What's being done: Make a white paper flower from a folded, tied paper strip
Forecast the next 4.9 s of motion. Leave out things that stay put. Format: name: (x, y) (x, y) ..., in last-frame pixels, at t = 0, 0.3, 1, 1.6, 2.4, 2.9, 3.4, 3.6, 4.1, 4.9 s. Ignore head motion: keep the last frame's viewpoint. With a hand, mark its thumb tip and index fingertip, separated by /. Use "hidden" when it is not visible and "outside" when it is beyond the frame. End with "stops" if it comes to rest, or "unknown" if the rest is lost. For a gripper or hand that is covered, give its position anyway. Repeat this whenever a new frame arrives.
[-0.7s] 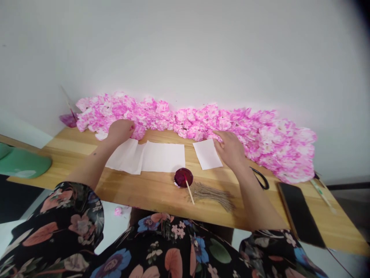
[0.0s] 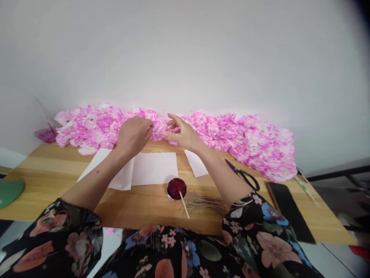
pink and white paper flower: hidden hidden (177, 126) (186, 125) (179, 118) (163, 110) (167, 109) (167, 110) (163, 114) (162, 118)
left hand: (149, 127)/(150, 130) (156, 128)/(157, 133) (165, 132)/(167, 135) (163, 127)/(161, 120) (160, 130)/(160, 128) (161, 131)/(160, 129) (166, 131)/(171, 125) (165, 133)/(171, 127) (166, 135)/(171, 131) (167, 134)/(170, 134)
right hand: (163, 133)/(165, 114) (165, 135)/(167, 110) (174, 134)/(170, 132) (194, 126)/(195, 125) (187, 118)/(188, 117) (170, 108)/(169, 108) (173, 108)/(172, 108) (173, 109)/(172, 109) (170, 111)/(168, 112) (167, 118)/(165, 118)

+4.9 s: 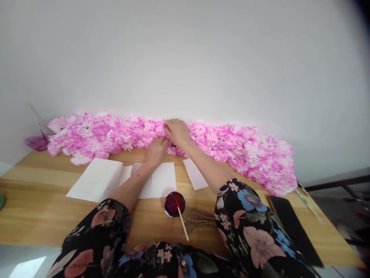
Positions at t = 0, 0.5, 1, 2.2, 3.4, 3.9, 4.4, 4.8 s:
left hand: (165, 143)/(168, 143) (159, 137)/(164, 135) (163, 127)/(162, 122) (159, 165)/(160, 164) (158, 162)/(160, 153) (163, 156)/(165, 156) (170, 153)/(170, 153) (170, 155)/(170, 150)
right hand: (166, 127)/(164, 127) (196, 133)/(192, 130) (207, 166)/(203, 163) (206, 171)/(205, 171) (204, 173)/(203, 175) (205, 173)/(204, 175) (205, 173)/(204, 175) (205, 168)/(203, 165)

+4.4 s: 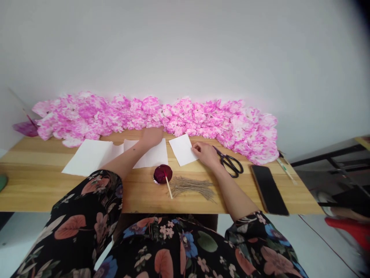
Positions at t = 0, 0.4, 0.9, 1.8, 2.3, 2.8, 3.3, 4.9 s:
left hand: (160, 133)/(161, 133) (160, 134)/(161, 130) (167, 136)/(168, 135) (169, 135)/(170, 135) (174, 136)/(173, 138) unknown
right hand: (194, 149)/(193, 151) (194, 145)/(192, 143) (182, 139)/(179, 137) (179, 134)/(176, 134) (195, 136)/(188, 136) (191, 134)/(186, 133) (211, 136)/(206, 136) (220, 146)/(217, 145)

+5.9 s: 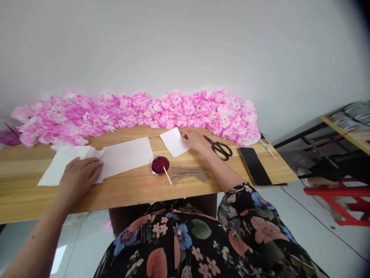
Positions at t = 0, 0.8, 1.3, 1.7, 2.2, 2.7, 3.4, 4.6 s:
small folded white tissue: (174, 142) (168, 129) (163, 133) (163, 135) (170, 132) (169, 125) (176, 129) (170, 137)
left hand: (99, 166)/(103, 165) (164, 126)/(163, 124) (161, 124)/(160, 123) (161, 124)/(160, 123) (172, 132)/(170, 130) (152, 120)/(150, 122) (160, 123)/(157, 124) (167, 130)/(167, 129)
right hand: (184, 139)/(183, 140) (174, 125)/(177, 120) (172, 129)/(172, 130) (172, 129)/(172, 132) (173, 128)/(172, 130) (186, 121)/(189, 125) (189, 120)/(191, 123) (183, 123)/(179, 122)

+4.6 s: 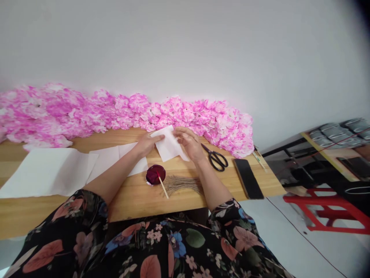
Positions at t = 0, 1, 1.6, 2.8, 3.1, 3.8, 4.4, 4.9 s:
small folded white tissue: (168, 144) (169, 139) (168, 139) (159, 134) (157, 128) (156, 129) (154, 124) (155, 124)
black-handled scissors: (216, 158) (216, 158) (216, 158) (208, 155) (201, 146) (186, 145) (184, 148) (182, 150)
left hand: (165, 136)/(165, 134) (161, 132)/(157, 129) (165, 135)/(164, 135) (150, 124)/(154, 125) (145, 122)/(155, 120) (155, 128)/(158, 126) (146, 119)/(156, 119) (146, 118)/(157, 118)
right hand: (184, 132)/(179, 129) (176, 133)/(177, 136) (176, 133)/(175, 136) (212, 158)/(209, 147) (198, 146)/(194, 137) (192, 143)/(176, 145) (191, 143)/(173, 149) (186, 144)/(171, 150)

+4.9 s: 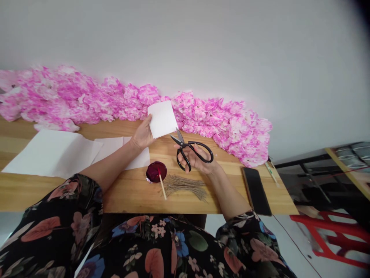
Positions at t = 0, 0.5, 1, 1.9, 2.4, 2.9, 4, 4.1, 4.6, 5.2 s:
small folded white tissue: (162, 119) (163, 120) (168, 123) (167, 125) (166, 123) (166, 123) (167, 125) (168, 126) (170, 126) (169, 124)
black-handled scissors: (187, 150) (189, 149) (192, 146) (195, 145) stops
left hand: (154, 111)/(165, 112) (154, 112)/(165, 113) (168, 128)/(170, 124) (167, 129)/(166, 125) (167, 128)/(166, 118) (167, 128)/(166, 119) (168, 131)/(167, 125) (166, 128)/(166, 125) (167, 127)/(166, 126) (162, 121)/(169, 121)
right hand: (193, 144)/(175, 148) (194, 143)/(178, 146) (194, 142)/(180, 141) (194, 138)/(181, 141) (194, 139)/(180, 141) (194, 139)/(180, 142) (194, 140)/(182, 143) (193, 141)/(181, 143) (194, 142)/(182, 143) (194, 144)/(184, 145)

